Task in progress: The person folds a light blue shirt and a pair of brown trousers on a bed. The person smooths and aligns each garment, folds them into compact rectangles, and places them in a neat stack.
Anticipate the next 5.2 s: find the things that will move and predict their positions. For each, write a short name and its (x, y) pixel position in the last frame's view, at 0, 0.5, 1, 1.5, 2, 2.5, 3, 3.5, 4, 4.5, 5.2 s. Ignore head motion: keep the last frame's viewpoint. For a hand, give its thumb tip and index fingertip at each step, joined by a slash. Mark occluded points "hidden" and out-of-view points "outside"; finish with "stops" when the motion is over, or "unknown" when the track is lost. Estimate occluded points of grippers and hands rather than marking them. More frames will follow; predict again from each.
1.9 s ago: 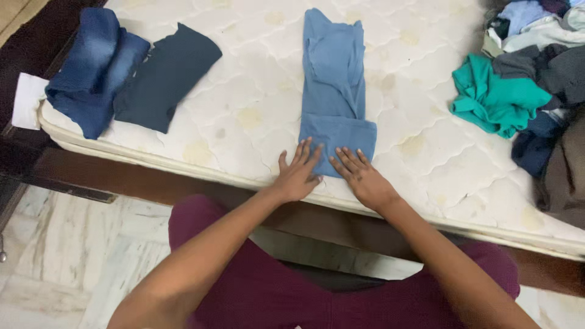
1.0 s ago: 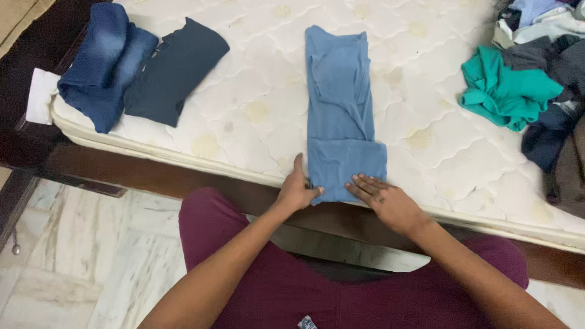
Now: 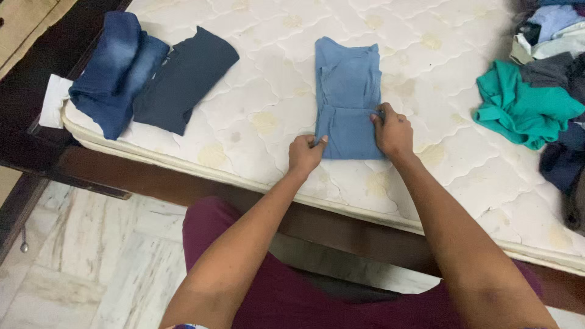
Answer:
light blue shirt: (349, 102) (349, 99) (350, 99) (348, 98) (352, 95) (351, 100) (349, 145) (358, 129) (348, 123) (348, 133) (351, 163)
left hand: (326, 137)/(318, 152) (326, 123)/(314, 124) (314, 112)/(314, 122) (316, 114)/(311, 107) (338, 166)/(336, 122) (331, 159)/(343, 136) (333, 177)/(329, 166) (330, 120)/(316, 106) (327, 138)/(300, 126) (321, 148)/(306, 135) (348, 169)/(330, 166)
right hand: (373, 116)/(379, 110) (378, 118)/(387, 114) (395, 114)/(396, 112) (387, 118)/(385, 110) (349, 151)/(349, 124) (369, 154)/(350, 136) (379, 182)/(369, 165) (377, 110)/(378, 98) (327, 124)/(330, 100) (332, 122)/(355, 104) (360, 149)/(365, 151)

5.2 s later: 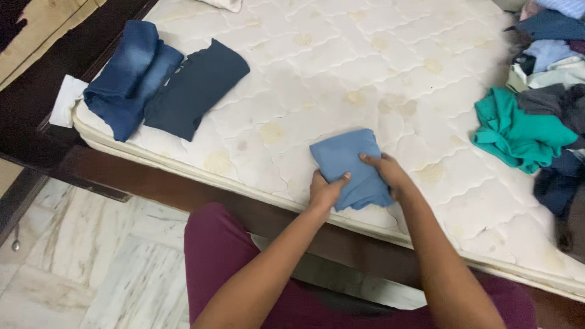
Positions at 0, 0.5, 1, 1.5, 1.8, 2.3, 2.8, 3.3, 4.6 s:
light blue shirt: (352, 168) (341, 172) (265, 138) (189, 76) (186, 85) (187, 81) (190, 85) (197, 100) (197, 100)
left hand: (349, 174)/(332, 171) (333, 176)/(328, 169) (249, 136)/(240, 133) (174, 90)/(123, 65) (210, 134)/(191, 93) (205, 126)/(188, 87) (212, 117)/(189, 94) (225, 139)/(183, 121) (361, 150)/(362, 126)
right hand: (362, 156)/(366, 159) (355, 164)/(360, 159) (279, 143)/(275, 130) (207, 92)/(216, 70) (213, 92)/(229, 79) (216, 90)/(227, 67) (219, 99)/(251, 83) (236, 123)/(262, 107) (475, 171)/(473, 163)

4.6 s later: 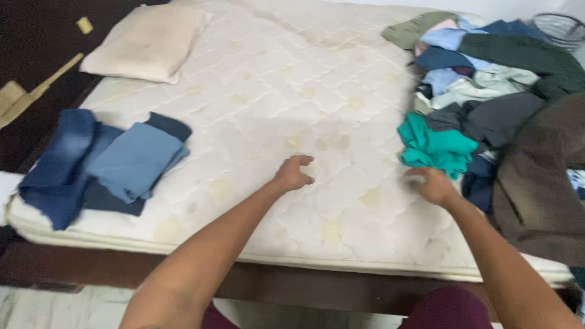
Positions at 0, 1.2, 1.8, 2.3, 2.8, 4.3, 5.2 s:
brown trousers: (541, 178) outside (498, 200) (402, 211) (386, 208) (348, 197) (312, 179)
left hand: (312, 182)/(309, 160) (315, 200)/(323, 188) (391, 197)/(380, 174) (304, 188)/(303, 179) (300, 199)/(302, 167) (246, 150)/(264, 156) (219, 84)/(171, 99)
right hand: (414, 183)/(412, 176) (481, 137)/(490, 141) (351, 223)/(352, 209) (466, 204)/(518, 223) (437, 180)/(443, 178) (398, 184)/(438, 160) (413, 124)/(430, 105)

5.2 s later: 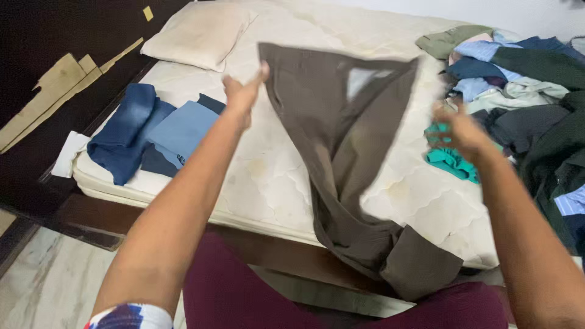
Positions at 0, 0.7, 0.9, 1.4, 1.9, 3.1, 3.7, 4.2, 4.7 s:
brown trousers: (343, 155) (333, 156) (335, 163) (338, 167) (333, 164) (327, 161) (328, 156) (326, 153) (329, 150)
left hand: (270, 63)/(223, 75) (323, 163)/(288, 159) (301, 172)/(285, 156) (295, 180)/(270, 185) (265, 178)/(260, 168) (257, 162)/(253, 160) (264, 132)/(259, 132) (272, 110)/(260, 111) (272, 115)/(272, 122)
right hand: (439, 114)/(455, 100) (333, 170)/(334, 176) (353, 168)/(358, 175) (375, 175)/(406, 165) (386, 193)/(382, 174) (394, 184)/(397, 165) (389, 145)/(396, 134) (378, 119)/(384, 110) (325, 97)/(330, 81)

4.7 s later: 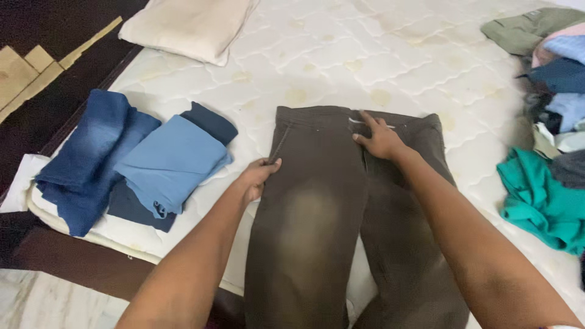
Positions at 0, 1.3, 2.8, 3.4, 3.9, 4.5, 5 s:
brown trousers: (356, 210) (354, 208) (358, 244) (350, 259) (348, 227) (352, 241) (351, 238)
left hand: (282, 160)/(281, 163) (276, 162)/(275, 160) (402, 317)/(364, 279) outside/(360, 328) outside/(345, 325) outside/(349, 311) (378, 273)/(357, 258)
right hand: (355, 136)/(362, 113) (356, 128)/(356, 121) (433, 322)/(428, 289) outside outside outside (417, 294)/(418, 290)

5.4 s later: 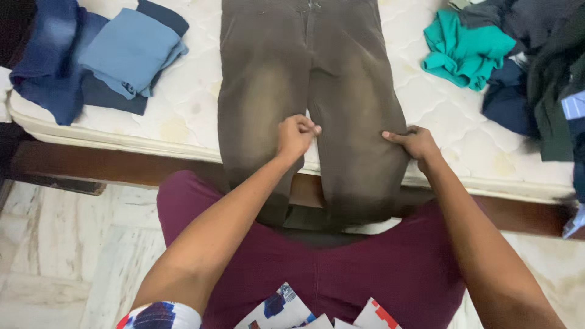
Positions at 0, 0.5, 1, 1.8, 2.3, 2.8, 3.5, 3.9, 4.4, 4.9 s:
brown trousers: (311, 101) (325, 106) (320, 100) (324, 101) (324, 104) (326, 107) (318, 106) (318, 110) (316, 116) (320, 116)
left hand: (316, 128)/(309, 125) (252, 108)/(237, 107) (256, 131)/(249, 127) (253, 141)/(246, 132) (255, 138)/(250, 135) (247, 120)/(243, 121) (231, 106)/(217, 101) (308, 159)/(309, 126) (295, 162)/(285, 109) (268, 144)/(248, 101)
right hand: (385, 136)/(400, 134) (319, 123)/(332, 112) (307, 142)/(320, 120) (312, 152)/(321, 134) (311, 166)/(322, 137) (319, 165)/(326, 150) (374, 116)/(388, 98) (375, 131)/(387, 103) (394, 120)/(391, 117) (311, 133)/(327, 123)

